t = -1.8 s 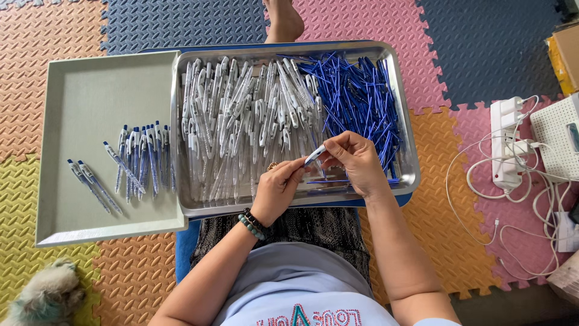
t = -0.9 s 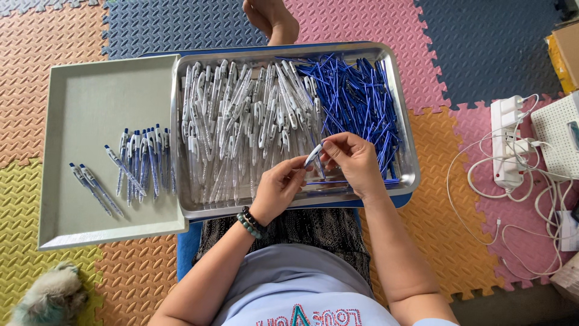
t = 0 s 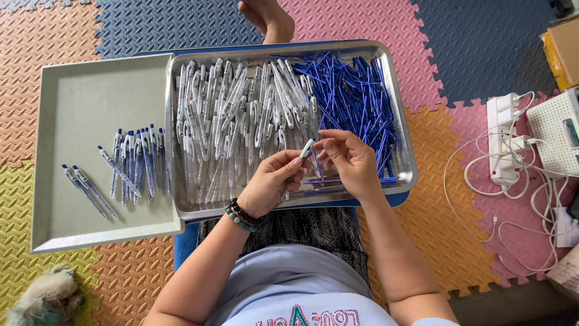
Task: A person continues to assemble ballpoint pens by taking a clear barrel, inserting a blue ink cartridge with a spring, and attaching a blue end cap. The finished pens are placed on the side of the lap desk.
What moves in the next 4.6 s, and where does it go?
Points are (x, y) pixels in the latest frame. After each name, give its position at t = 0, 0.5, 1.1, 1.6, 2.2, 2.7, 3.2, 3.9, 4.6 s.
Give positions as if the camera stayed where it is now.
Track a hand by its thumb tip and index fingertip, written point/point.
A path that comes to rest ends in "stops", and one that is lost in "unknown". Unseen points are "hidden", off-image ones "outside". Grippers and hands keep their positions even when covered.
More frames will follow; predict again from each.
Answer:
clear pen with white clip: (301, 158) (296, 158) (154, 137) hidden hidden hidden hidden hidden hidden
clear pen with white clip: (282, 145) (282, 145) (282, 145) (282, 145) (282, 149) (297, 160) (296, 166) (290, 161) (300, 165)
blue ink cartridge: (323, 181) (323, 181) (323, 181) (323, 181) (323, 181) (323, 181) (323, 181) (325, 182) (356, 136)
left hand: (301, 160)/(309, 154) (290, 158)/(302, 152) (165, 147)/(152, 126) (216, 143)/(211, 129) (288, 172)/(279, 155) (299, 171)/(301, 159) (300, 173)/(304, 163) (295, 169)/(297, 158) (299, 173)/(302, 161)
right hand: (325, 144)/(320, 133) (326, 143)/(321, 131) (354, 144)/(352, 140) (335, 164)/(335, 161) (338, 165)/(340, 163) (329, 144)/(333, 140) (317, 143)/(321, 138) (318, 164)/(318, 165) (360, 132)/(373, 118)

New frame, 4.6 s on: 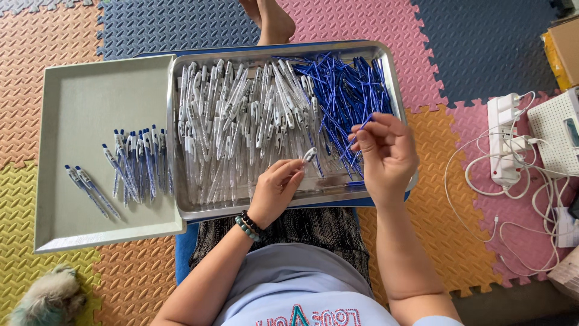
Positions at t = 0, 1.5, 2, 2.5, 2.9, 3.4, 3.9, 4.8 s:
blue ink cartridge: (358, 135) (307, 161) hidden hidden hidden hidden hidden hidden
blue end cap: hidden hidden hidden hidden hidden (327, 147) (306, 165) (328, 136)
left hand: (301, 173)/(303, 161) (303, 173)/(305, 162) (298, 171)/(294, 155) (294, 170)/(291, 153) (295, 170)/(292, 154) (295, 170)/(292, 154) (296, 168)/(296, 157) (303, 173)/(307, 163)
right hand: (362, 131)/(375, 117) (339, 139)/(338, 132) (346, 145)/(346, 144) (332, 153)/(331, 150) (335, 149)/(335, 147) (329, 153)/(334, 152) (314, 175)/(310, 161) (328, 138)/(339, 117)

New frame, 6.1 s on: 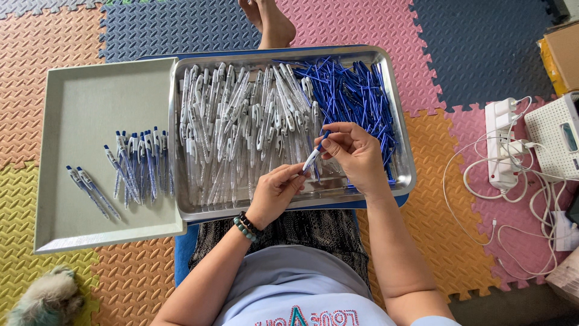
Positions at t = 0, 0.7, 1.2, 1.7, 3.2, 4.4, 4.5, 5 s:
clear pen with white clip: (306, 166) (305, 166) (305, 165) (304, 165) (260, 146) (135, 147) stops
clear pen with white clip: hidden hidden hidden hidden hidden hidden (292, 139) (303, 161)
left hand: (302, 177)/(306, 165) (302, 176)/(306, 164) (300, 176)/(307, 164) (299, 175)/(305, 164) (263, 160)/(258, 139) (312, 158)/(298, 153) (307, 159)/(297, 155) (303, 175)/(304, 164)
right hand: (323, 141)/(324, 129) (319, 144)/(319, 132) (323, 139)/(320, 137) (319, 149)/(317, 145) (332, 166)/(334, 162) (335, 163)/(337, 161) (341, 159)/(343, 158) (349, 149)/(351, 145)

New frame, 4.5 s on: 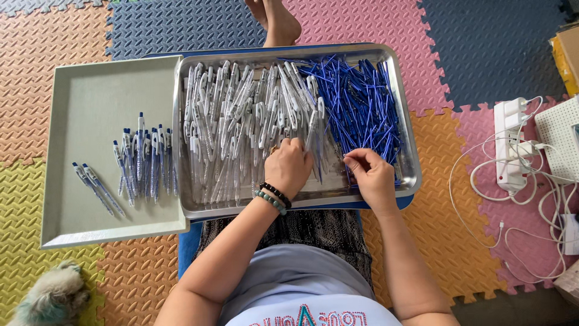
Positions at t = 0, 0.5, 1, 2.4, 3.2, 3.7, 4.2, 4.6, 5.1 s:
clear pen with white clip: (296, 138) (307, 160) (315, 167) (297, 156) (300, 158) (300, 159) (305, 167) stops
blue ink cartridge: (319, 165) (319, 165) (319, 165) (320, 162) (323, 161) (331, 166) (354, 127) (332, 136) (321, 148)
left hand: (311, 158)/(301, 154) (306, 174)/(308, 163) (308, 179)/(312, 168) (296, 175)/(296, 157) (298, 175)/(299, 160) (299, 174)/(301, 162) (302, 179)/(308, 166) stops
right hand: (345, 159)/(347, 158) (353, 148)/(356, 144) (327, 145)/(334, 137) (318, 157)/(324, 151) (325, 175)/(329, 167) (342, 184)/(329, 156) (346, 136)/(381, 100) (328, 144)/(346, 108) (324, 148)/(322, 126)

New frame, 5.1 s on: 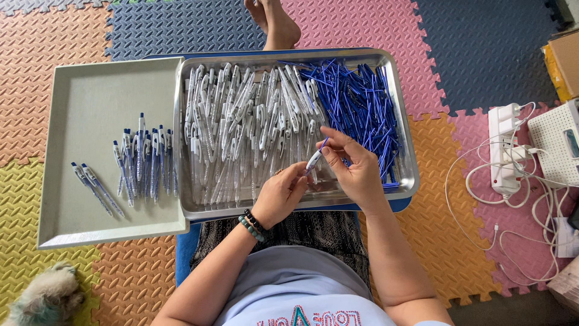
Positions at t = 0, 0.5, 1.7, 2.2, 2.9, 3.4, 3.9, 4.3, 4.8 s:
blue end cap: hidden hidden (318, 159) (323, 152) (333, 139) (329, 138) (329, 138) (328, 139) (324, 139)
right hand: (324, 149)/(323, 127) (382, 140)/(382, 139) (320, 172)/(321, 162) (318, 167)/(318, 139) (331, 138)/(330, 127) (329, 138)/(330, 125) (328, 138)/(330, 125) (328, 139)/(327, 128) (324, 141)/(321, 129)

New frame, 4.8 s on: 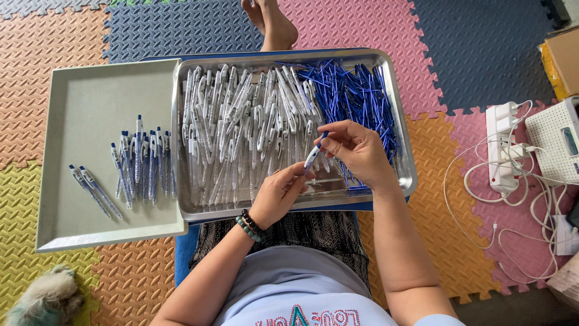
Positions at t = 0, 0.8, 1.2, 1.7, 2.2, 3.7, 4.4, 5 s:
clear pen with white clip: (308, 164) (307, 164) (305, 158) (160, 131) (113, 155) (97, 168) stops
left hand: (302, 179)/(309, 165) (301, 179)/(308, 164) (300, 175)/(302, 158) (170, 146)/(153, 127) (148, 147)/(131, 135) (300, 171)/(304, 157) (302, 173)/(307, 163) (302, 173)/(307, 164)
right hand: (322, 141)/(319, 129) (320, 144)/(317, 141) (341, 137)/(338, 132) (341, 171)/(341, 170) (336, 170)/(341, 168) (341, 162)/(343, 158) (332, 142)/(337, 139) (330, 148)/(332, 144)

